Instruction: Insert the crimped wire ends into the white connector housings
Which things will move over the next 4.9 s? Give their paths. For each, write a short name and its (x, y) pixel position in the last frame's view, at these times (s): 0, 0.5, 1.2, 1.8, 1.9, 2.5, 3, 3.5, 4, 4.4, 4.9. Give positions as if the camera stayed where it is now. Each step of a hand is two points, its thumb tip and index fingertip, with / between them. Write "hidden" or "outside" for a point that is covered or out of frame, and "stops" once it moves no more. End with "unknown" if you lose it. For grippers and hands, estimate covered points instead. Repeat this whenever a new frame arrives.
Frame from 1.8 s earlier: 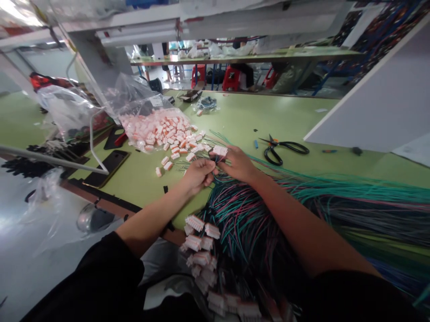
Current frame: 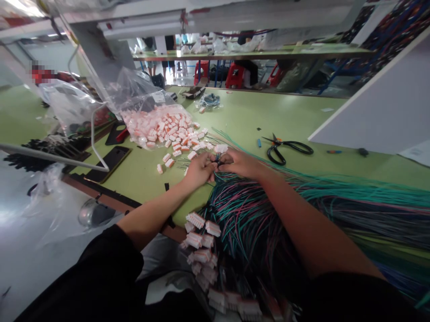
white connector with taped wires: (221, 148) (216, 149) (205, 148) (188, 170) (188, 170) (189, 161) (188, 170) (188, 179) (187, 190) stops
white and orange connector housing: hidden hidden hidden hidden hidden hidden hidden hidden (169, 163) (186, 166) (190, 169)
dark crimped wire: hidden hidden hidden hidden hidden hidden hidden hidden (189, 171) (193, 169) (198, 173)
left hand: (217, 164)/(215, 161) (215, 161)/(213, 164) (209, 164)/(206, 169) (199, 218)/(220, 212) (198, 217)/(217, 212) (187, 165)/(195, 157) (207, 209)/(209, 207) (199, 214)/(206, 205) (172, 165)/(168, 170) (188, 155)/(190, 164) (191, 158)/(198, 163)
right hand: (216, 168)/(214, 162) (215, 163)/(214, 162) (261, 140)/(259, 137) (225, 155)/(222, 156) (207, 172)/(209, 171) (210, 175)/(210, 177) (208, 175)/(208, 177) (204, 179)/(203, 180) (192, 178)/(188, 175) (194, 174)/(194, 176) (199, 175)/(201, 180)

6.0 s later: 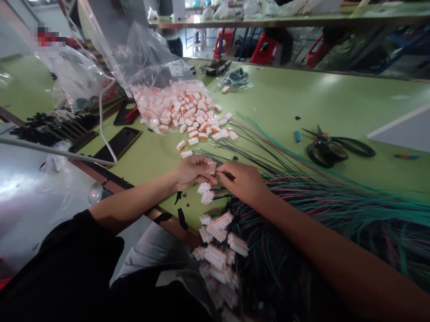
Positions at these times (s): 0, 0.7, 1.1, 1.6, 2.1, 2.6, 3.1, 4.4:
white and orange connector housing: (211, 168) (216, 191) (219, 194) (215, 188) (211, 172) (211, 170) (211, 169) (218, 194)
thin crimped wire: hidden (232, 167) (226, 170) (218, 167) (222, 176) (220, 175) (221, 174) hidden
left hand: (219, 167)/(215, 169) (219, 201)/(218, 192) (221, 204)/(221, 195) (221, 198)/(219, 189) (217, 179)/(214, 169) (217, 178)/(214, 167) (217, 178)/(214, 166) (216, 198)/(221, 195)
right hand: (221, 173)/(220, 179) (239, 169)/(237, 173) (233, 171)/(232, 174) (225, 169)/(218, 168) (226, 174)/(224, 177) (226, 175)/(224, 178) (227, 176)/(229, 181) (238, 163)/(237, 168)

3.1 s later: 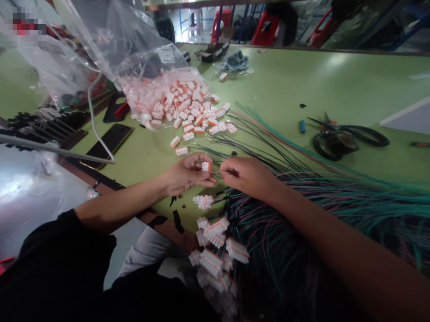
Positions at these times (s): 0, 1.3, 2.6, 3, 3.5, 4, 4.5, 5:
white and orange connector housing: (207, 166) (215, 194) (217, 196) (216, 196) (216, 193) (210, 173) (211, 176) (210, 168)
green crimped wire: hidden hidden hidden hidden hidden (234, 162) (234, 158) (219, 159)
left hand: (213, 177)/(210, 163) (213, 199)/(218, 194) (212, 200)/(220, 198) (213, 201)/(221, 198) (214, 199)/(219, 193) (219, 184)/(213, 172) (218, 187)/(216, 174) (216, 177)/(214, 166)
right hand: (225, 174)/(226, 179) (237, 158)/(236, 164) (243, 156)/(237, 157) (239, 164)/(235, 167) (244, 166)/(238, 166) (240, 165)/(238, 165) (240, 158)/(239, 161) (221, 159)/(214, 152)

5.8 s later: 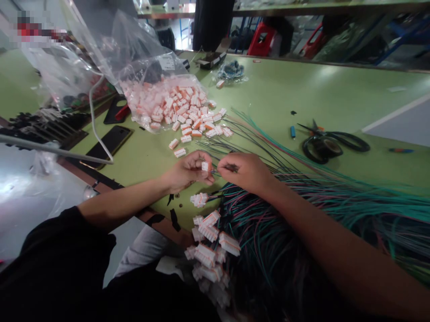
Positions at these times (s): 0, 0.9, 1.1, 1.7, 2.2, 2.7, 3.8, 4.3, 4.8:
white and orange connector housing: (206, 166) (207, 166) (207, 167) (213, 182) (214, 186) (214, 183) (208, 169) (207, 167) (209, 172)
thin crimped wire: hidden hidden hidden hidden hidden (244, 157) (226, 168) (218, 171) (215, 175)
left hand: (211, 175)/(209, 163) (213, 175)/(210, 166) (213, 176)/(211, 165) (218, 194)/(217, 181) (218, 197)/(218, 185) (218, 195)/(218, 183) (213, 178)/(211, 165) (213, 176)/(211, 165) (214, 176)/(213, 170)
right hand: (220, 169)/(218, 173) (217, 171)/(216, 176) (222, 171)/(221, 175) (254, 151)/(252, 154) (254, 162)/(253, 166) (246, 159)/(247, 162) (231, 168)/(230, 171) (225, 169)/(223, 174) (219, 175)/(220, 183)

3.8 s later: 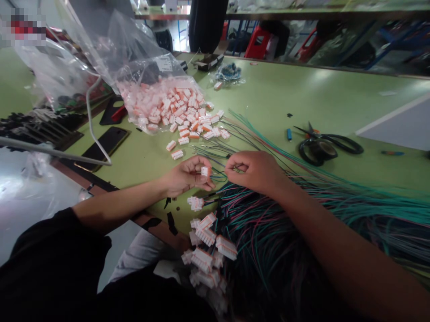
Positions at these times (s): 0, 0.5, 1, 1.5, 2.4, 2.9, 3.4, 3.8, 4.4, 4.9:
white and orange connector housing: (206, 172) (205, 169) (206, 174) (208, 178) (212, 191) stops
thin crimped wire: (224, 170) (215, 173) (212, 178) (214, 181) hidden hidden hidden hidden hidden hidden
left hand: (210, 181)/(208, 168) (210, 179)/(208, 167) (212, 179)/(210, 172) (215, 185)/(214, 178) (216, 202)/(215, 191) stops
right hand: (228, 170)/(227, 173) (222, 171)/(220, 176) (216, 177)/(217, 185) (216, 182)/(216, 188) (260, 165)/(256, 165) (250, 163)/(248, 164) (247, 163)/(244, 167) (251, 161)/(248, 164) (253, 161)/(250, 166) (260, 155)/(257, 157)

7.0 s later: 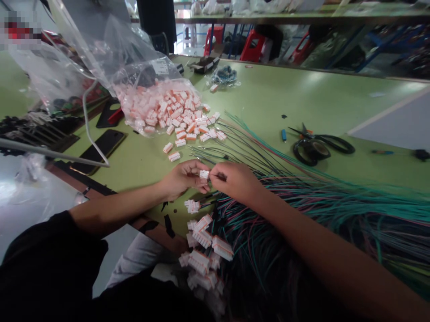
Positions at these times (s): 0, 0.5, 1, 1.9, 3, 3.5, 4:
thin crimped wire: hidden hidden hidden (272, 156) (219, 167) (218, 173) (215, 174)
right hand: (213, 177)/(214, 182) (210, 178)/(210, 185) (279, 156)/(270, 159) (278, 162)/(275, 164) (224, 170)/(222, 174) (223, 172)/(223, 176) (219, 172)/(220, 178)

